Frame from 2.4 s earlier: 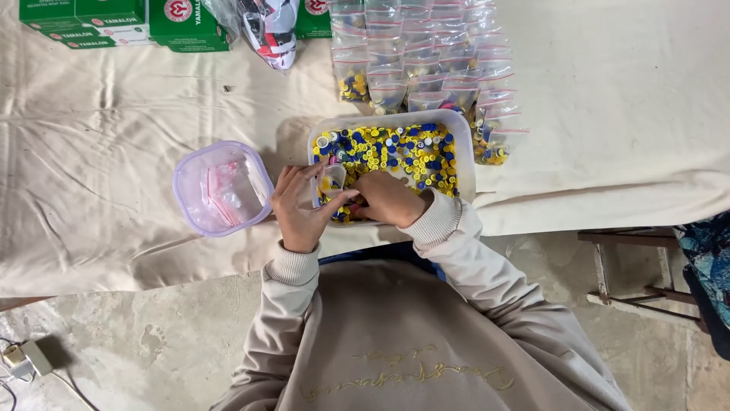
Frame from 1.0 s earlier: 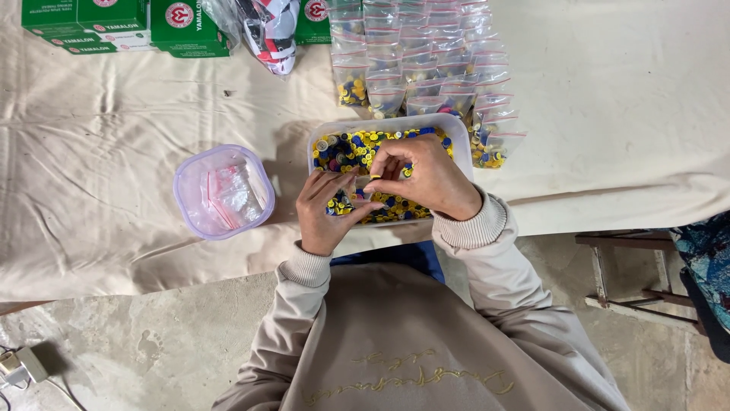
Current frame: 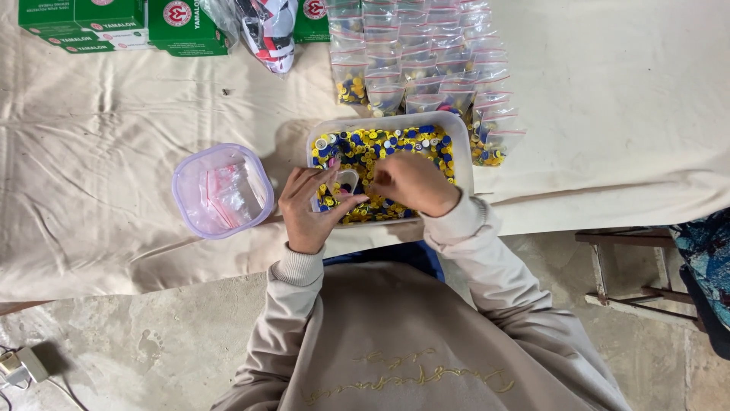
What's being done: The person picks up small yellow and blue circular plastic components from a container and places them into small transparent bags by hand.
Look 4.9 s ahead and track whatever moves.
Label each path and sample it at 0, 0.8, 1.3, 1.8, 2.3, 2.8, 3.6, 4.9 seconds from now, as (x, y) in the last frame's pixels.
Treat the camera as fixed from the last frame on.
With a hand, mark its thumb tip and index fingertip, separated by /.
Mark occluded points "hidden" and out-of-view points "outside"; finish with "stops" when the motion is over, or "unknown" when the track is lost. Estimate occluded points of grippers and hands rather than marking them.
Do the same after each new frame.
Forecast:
small clear zip bag: (342, 184) (345, 185) (354, 187) (333, 183) (327, 182) (348, 183) (363, 186) (362, 187)
pinch of yellow and blue plastic discs: hidden hidden hidden hidden hidden (384, 182) (377, 167) (378, 167)
left hand: (363, 195)/(337, 166) (363, 196)/(339, 170) (372, 198)/(352, 171) (356, 192)/(328, 165) (350, 189)/(323, 162) (366, 194)/(344, 166) (387, 196)/(366, 171) (386, 194)/(366, 169)
right hand: (370, 185)/(377, 187) (371, 189)/(369, 189) (363, 185)/(362, 174) (360, 190)/(348, 176) (343, 212)/(340, 191) (383, 186)/(381, 176) (372, 177)/(368, 159) (370, 182)/(364, 164)

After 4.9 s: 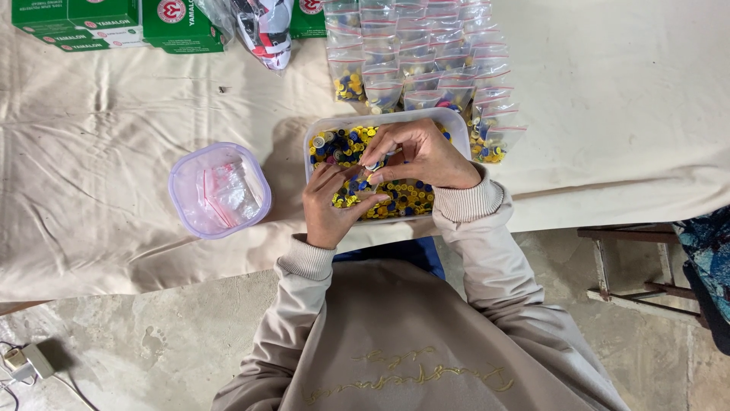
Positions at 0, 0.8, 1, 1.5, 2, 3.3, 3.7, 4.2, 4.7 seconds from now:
right hand: (366, 181)/(360, 163) (366, 180)/(360, 161) (366, 179)/(360, 161) (369, 184)/(361, 165) (375, 184)/(364, 173) (376, 202)/(370, 196) (370, 194)/(370, 199) (380, 195)/(376, 183) (380, 193)/(382, 189)

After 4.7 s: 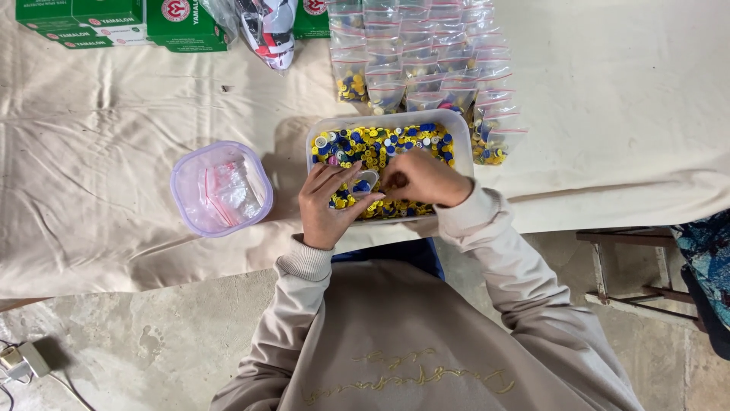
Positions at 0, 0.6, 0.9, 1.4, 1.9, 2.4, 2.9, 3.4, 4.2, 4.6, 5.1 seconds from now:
small clear zip bag: (362, 184) (363, 184) (362, 184) (363, 183) (361, 181) (365, 186) (363, 185) (370, 177) (369, 157) (341, 89) (352, 92)
left hand: (378, 191)/(359, 165) (383, 192)/(364, 168) (382, 191)/(364, 169) (379, 190)/(362, 165) (377, 190)/(358, 162) (382, 193)/(363, 166) (377, 186)/(359, 166) (374, 181)/(373, 169) (369, 143)/(380, 137) (329, 77)/(327, 77) (345, 88)/(341, 87)
right hand: (382, 193)/(384, 189) (377, 182)/(365, 171) (375, 179)/(365, 176) (381, 150)/(377, 145) (375, 200)/(374, 194) (388, 178)/(383, 176) (385, 182)/(374, 181) (382, 155)/(368, 147) (367, 125)/(363, 121) (408, 104)/(412, 92) (419, 128)/(418, 122)

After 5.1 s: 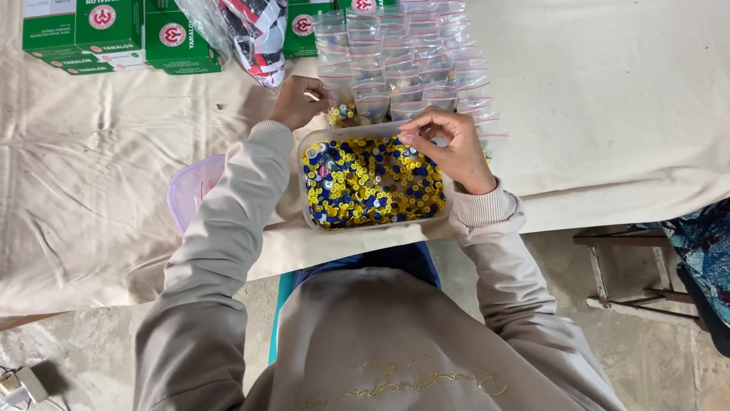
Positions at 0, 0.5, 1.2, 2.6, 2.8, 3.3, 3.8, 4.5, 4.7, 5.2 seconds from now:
small clear zip bag: hidden hidden hidden (357, 165) (364, 161) (366, 175) (366, 180) (346, 148) (351, 157) (359, 158)
left hand: (335, 103)/(331, 102) (309, 94)/(298, 81) (215, 215)/(207, 203) (345, 165)/(330, 159) (353, 174)/(343, 167) (364, 188)/(365, 194) (362, 186)/(359, 196) (352, 173)/(350, 190) (364, 174)/(361, 189) (325, 160)/(309, 143)
right hand: (401, 136)/(401, 130) (395, 152)/(393, 144) (395, 158)/(391, 151) (356, 176)/(352, 178) (363, 174)/(367, 178) (367, 179)/(376, 190) (365, 188)/(379, 195) (367, 160)/(365, 166) (365, 166)/(359, 161) (377, 171)/(382, 167)

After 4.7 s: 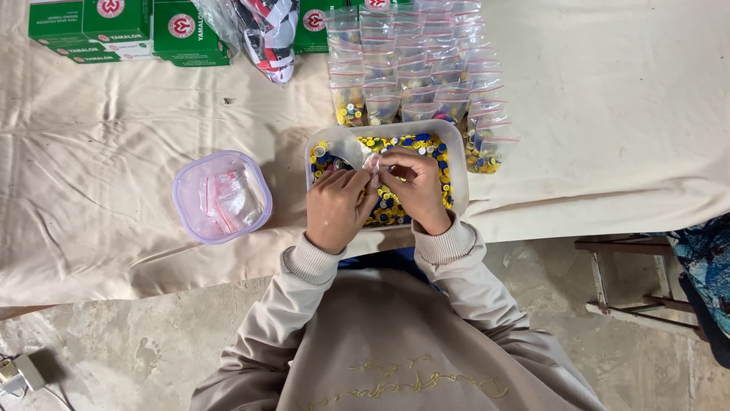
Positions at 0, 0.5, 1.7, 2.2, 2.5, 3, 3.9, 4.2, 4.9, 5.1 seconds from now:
small clear zip bag: (359, 158) (368, 159) (360, 169) (341, 168) (357, 179) (368, 184) (366, 188) (347, 176) stops
pinch of yellow and blue plastic discs: hidden hidden hidden hidden hidden (391, 186) (379, 174) hidden hidden hidden
left hand: (372, 175)/(369, 189) (333, 160)/(318, 141) (375, 175)/(363, 155) (362, 179)/(335, 148) (372, 191)/(354, 158) (384, 192)/(371, 165) (382, 193)/(368, 172) (365, 183)/(345, 160) (360, 183)/(334, 152) (362, 185)/(340, 157)
right hand: (374, 166)/(368, 162) (386, 172)/(392, 169) (389, 170)/(389, 164) (372, 216)/(376, 210) (383, 204)/(379, 202) (393, 190)/(388, 182) (372, 177)/(374, 171) (377, 168)/(376, 164) (364, 211)/(369, 204) (372, 198)/(371, 191)

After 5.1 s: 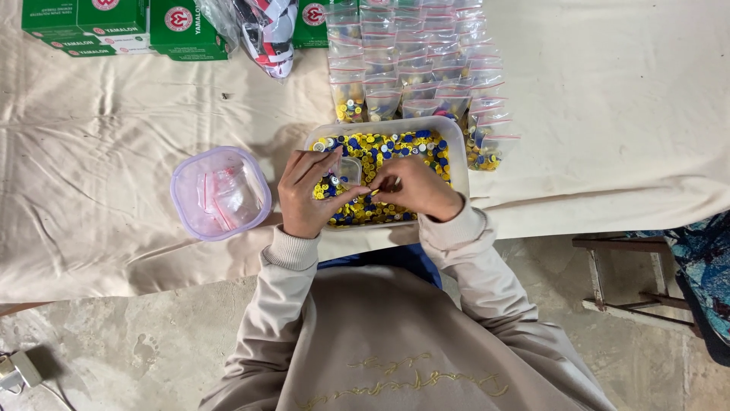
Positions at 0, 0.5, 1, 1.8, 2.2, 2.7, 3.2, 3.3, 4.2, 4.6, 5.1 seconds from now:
small clear zip bag: (346, 172) (369, 184) (371, 185) (373, 186) (370, 183) (368, 183) (370, 183) (371, 183) (352, 170) (355, 172) (365, 178)
pinch of yellow and blue plastic discs: (374, 192) (387, 173) (383, 173) (385, 171) (385, 173) (382, 173) (385, 174) (385, 174) hidden hidden hidden
left hand: (363, 183)/(340, 154) (390, 195)/(372, 167) (390, 195)/(373, 165) (390, 194)/(373, 165) (386, 190)/(372, 166) (388, 192)/(372, 165) (388, 190)/(371, 164) (387, 190)/(372, 164) (368, 180)/(347, 151) (368, 182)/(350, 154) (378, 188)/(360, 164)
right hand: (372, 196)/(371, 189) (387, 178)/(387, 162) (382, 177)/(382, 161) (380, 179)/(380, 164) (384, 179)/(383, 167) (382, 177)/(380, 165) (385, 180)/(378, 170) (382, 179)/(377, 169) (364, 216)/(378, 203) (377, 208)/(379, 210) (396, 180)/(390, 169)

